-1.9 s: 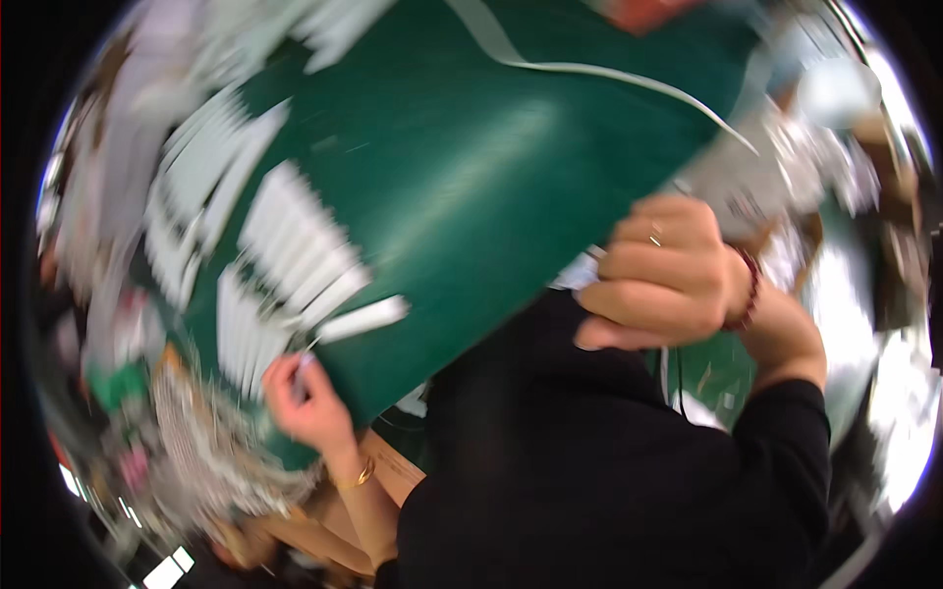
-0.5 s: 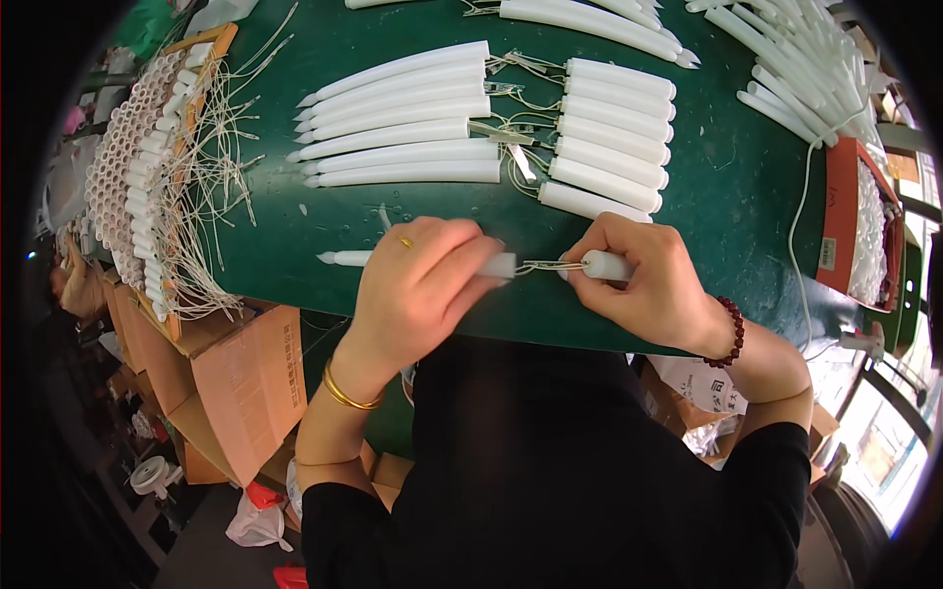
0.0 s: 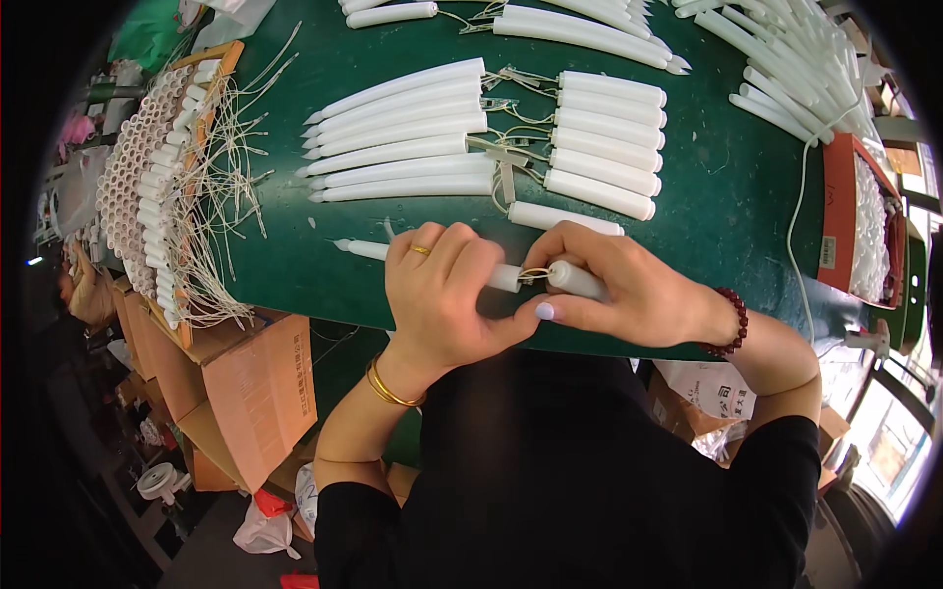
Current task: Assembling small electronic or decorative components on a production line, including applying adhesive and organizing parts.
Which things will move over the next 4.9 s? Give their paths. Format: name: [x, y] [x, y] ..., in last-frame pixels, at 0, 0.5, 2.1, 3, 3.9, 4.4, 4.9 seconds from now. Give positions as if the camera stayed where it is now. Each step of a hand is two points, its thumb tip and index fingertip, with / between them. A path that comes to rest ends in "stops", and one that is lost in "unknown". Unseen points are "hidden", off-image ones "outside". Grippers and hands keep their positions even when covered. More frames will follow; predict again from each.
white two-piece LED taper candle: [494, 274] [480, 250] [504, 279] [501, 254] [494, 259] stops
white two-piece LED taper candle: [471, 184] [471, 184] [471, 184] [471, 184] [471, 189] [481, 141] [493, 135]
left hand: [537, 284]/[492, 261] [496, 252]/[476, 232] [520, 291]/[526, 262] [510, 263]/[509, 232] [479, 201]/[476, 176] [491, 157]/[490, 128] [527, 132]/[523, 116]
right hand: [553, 299]/[539, 265] [561, 275]/[530, 238] [562, 299]/[578, 276] [572, 269]/[571, 239] [569, 245]/[578, 213] [605, 172]/[598, 142] [581, 153]/[590, 95]

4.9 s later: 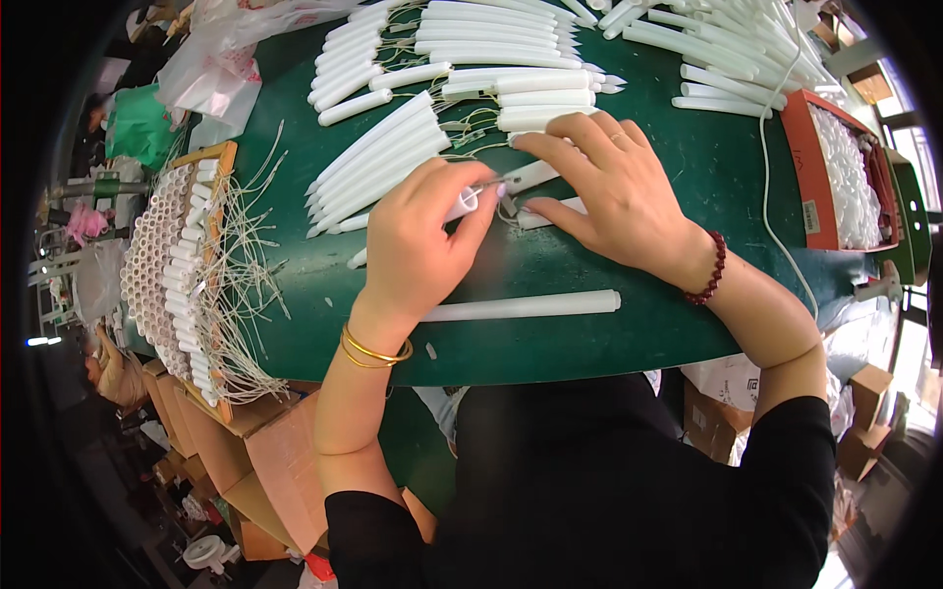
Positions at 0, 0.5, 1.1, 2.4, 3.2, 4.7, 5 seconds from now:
white two-piece LED taper candle: [460, 205] [480, 249] [497, 226] [476, 231] [503, 229] [492, 225] [500, 229]
left hand: [491, 193]/[483, 180] [508, 237]/[501, 227] [506, 239]/[509, 200] [499, 230]/[480, 211] [512, 245]/[511, 208] [515, 240]/[501, 208] [503, 241]/[493, 216]
right hand: [545, 198]/[537, 145] [564, 242]/[547, 215] [559, 229]/[566, 222] [560, 256]/[532, 207] [563, 245]/[539, 211] [565, 242]/[555, 199] [571, 244]/[556, 210]

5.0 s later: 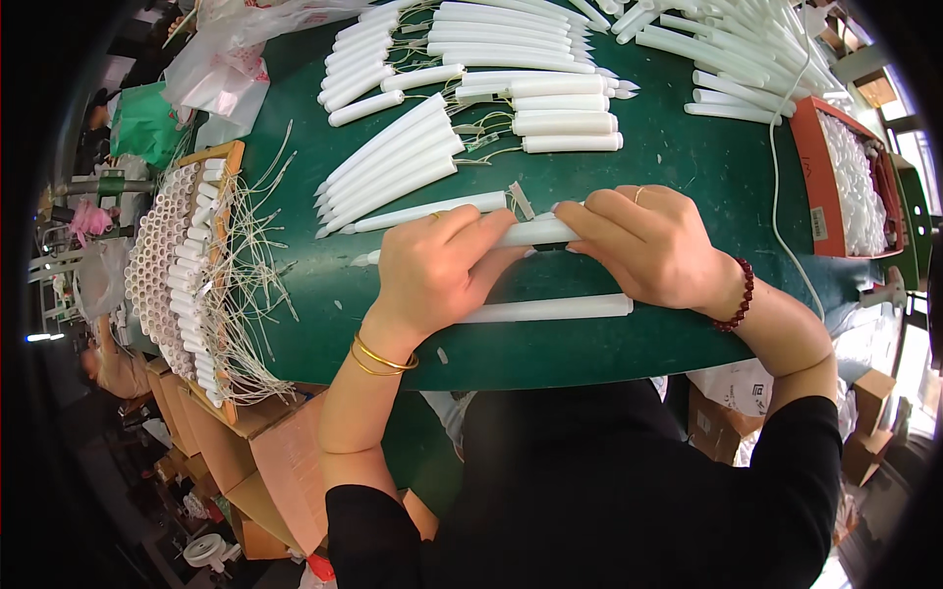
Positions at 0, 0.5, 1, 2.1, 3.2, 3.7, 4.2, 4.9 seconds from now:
white two-piece LED taper candle: [516, 234] [485, 240] [511, 302] stops
white two-piece LED taper candle: [486, 202] [486, 202] [430, 205] [488, 204] [510, 200] [512, 230] [489, 214] [505, 222]
left hand: [515, 246]/[506, 220] [512, 253]/[492, 232] [517, 194]/[505, 184] [517, 192]/[523, 159] [526, 220]/[533, 168] [546, 254]/[510, 226] [538, 222]/[478, 214] [531, 225]/[496, 229]
right hand: [584, 250]/[570, 216] [573, 232]/[572, 203] [587, 212]/[569, 185] [550, 206]/[553, 174] [567, 216]/[574, 215] [550, 246]/[544, 231] [556, 230]/[526, 214] [591, 245]/[557, 194]

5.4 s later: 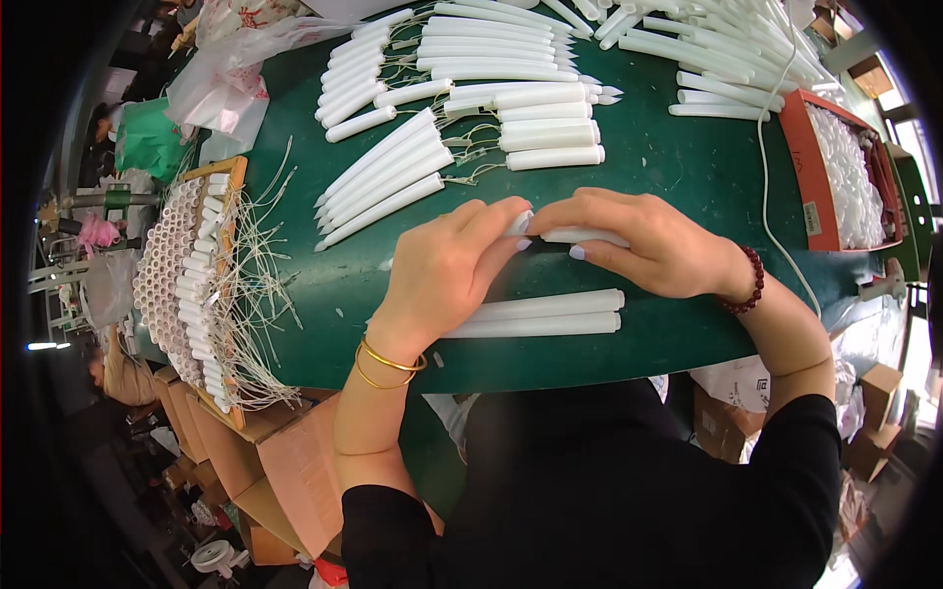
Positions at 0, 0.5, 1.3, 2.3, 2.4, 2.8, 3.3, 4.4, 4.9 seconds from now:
white two-piece LED taper candle: [510, 227] [526, 239] [532, 248] [514, 214] [510, 224] [505, 240] stops
white two-piece LED taper candle: [427, 187] [427, 187] [427, 187] [427, 187] [427, 187] [425, 195] [480, 167] [499, 183] [512, 214]
left hand: [514, 242]/[514, 210] [521, 257]/[528, 221] [540, 266]/[531, 239] [506, 229]/[509, 201] [507, 234]/[507, 206] [447, 197]/[433, 184] [492, 172]/[485, 146] [506, 203]/[503, 167] [549, 239]/[503, 206]
right hand: [587, 249]/[543, 224] [586, 256]/[561, 222] [581, 261]/[576, 230] [577, 218]/[558, 192] [578, 222]/[559, 196] [550, 184]/[537, 162] [557, 186]/[516, 147] [542, 189]/[549, 182] [542, 218]/[545, 217]

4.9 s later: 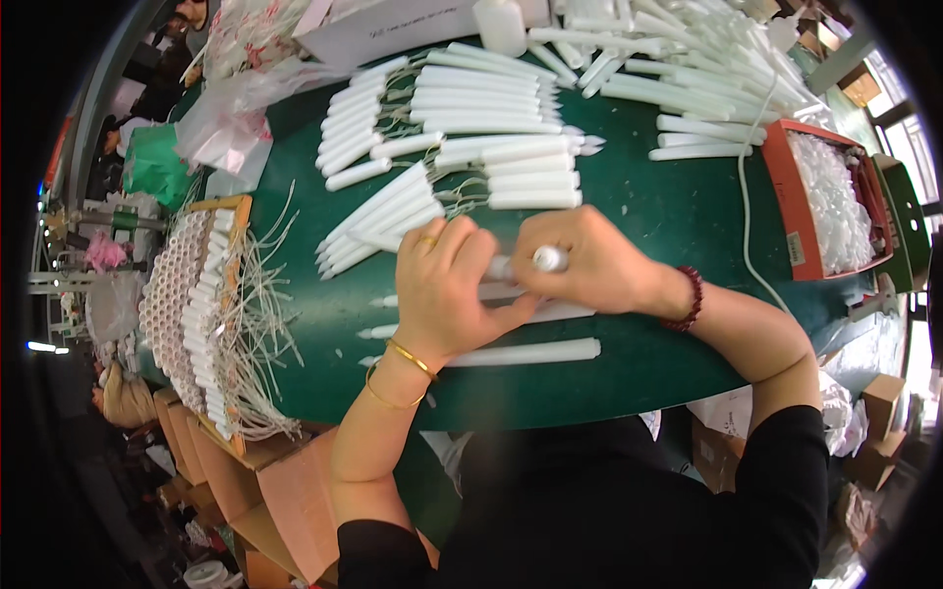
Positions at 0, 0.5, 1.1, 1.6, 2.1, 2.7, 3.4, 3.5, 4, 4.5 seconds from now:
white two-piece LED taper candle: [494, 268] [479, 272] [447, 262] [456, 260] [477, 245] [493, 275] [503, 282] [501, 277] [483, 253] [495, 249]
left hand: [530, 288]/[487, 259] [525, 277]/[475, 263] [495, 262]/[452, 256] [479, 258]/[466, 243] [488, 259]/[491, 225] [502, 285]/[498, 258] [513, 293]/[511, 265] [518, 287]/[511, 260] [493, 262]/[470, 247] [507, 261]/[483, 251]
right hand: [523, 269]/[526, 268] [513, 285]/[509, 275] [540, 266]/[497, 232] [535, 274]/[495, 231] [537, 258]/[518, 227] [543, 280]/[528, 249] [561, 281]/[533, 256] [555, 278]/[532, 254] [546, 253]/[548, 222] [546, 259]/[541, 229]

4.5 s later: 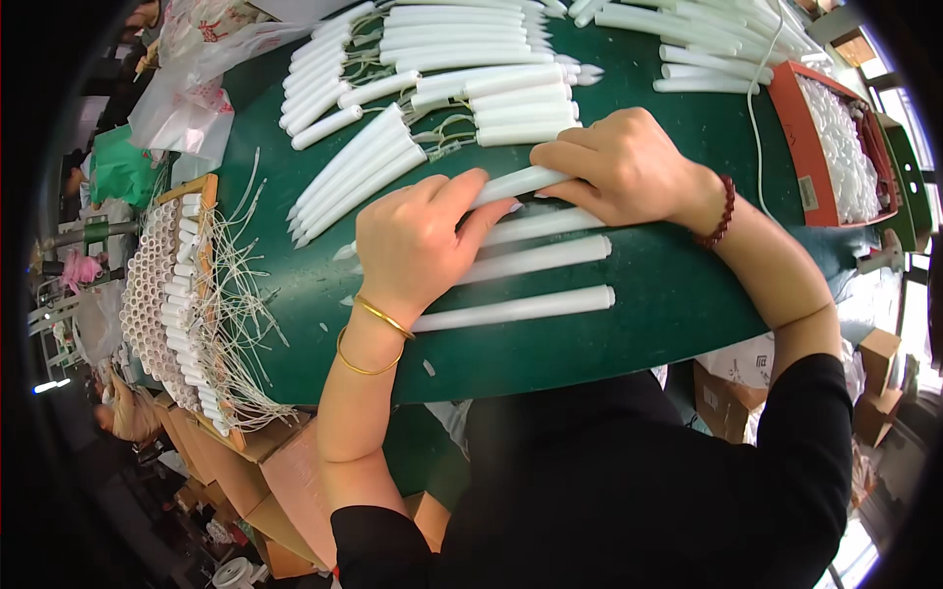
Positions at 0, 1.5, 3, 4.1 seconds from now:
white two-piece LED taper candle: [494, 188] [504, 196] [465, 234] [465, 234]
white two-piece LED taper candle: [411, 159] [411, 159] [426, 181] [486, 217]
left hand: [507, 202]/[479, 192] [510, 208]/[491, 191] [436, 176]/[429, 154] [496, 232]/[499, 193]
right hand: [552, 198]/[545, 165] [552, 206]/[548, 168] [508, 167]/[499, 146] [541, 194]/[541, 185]

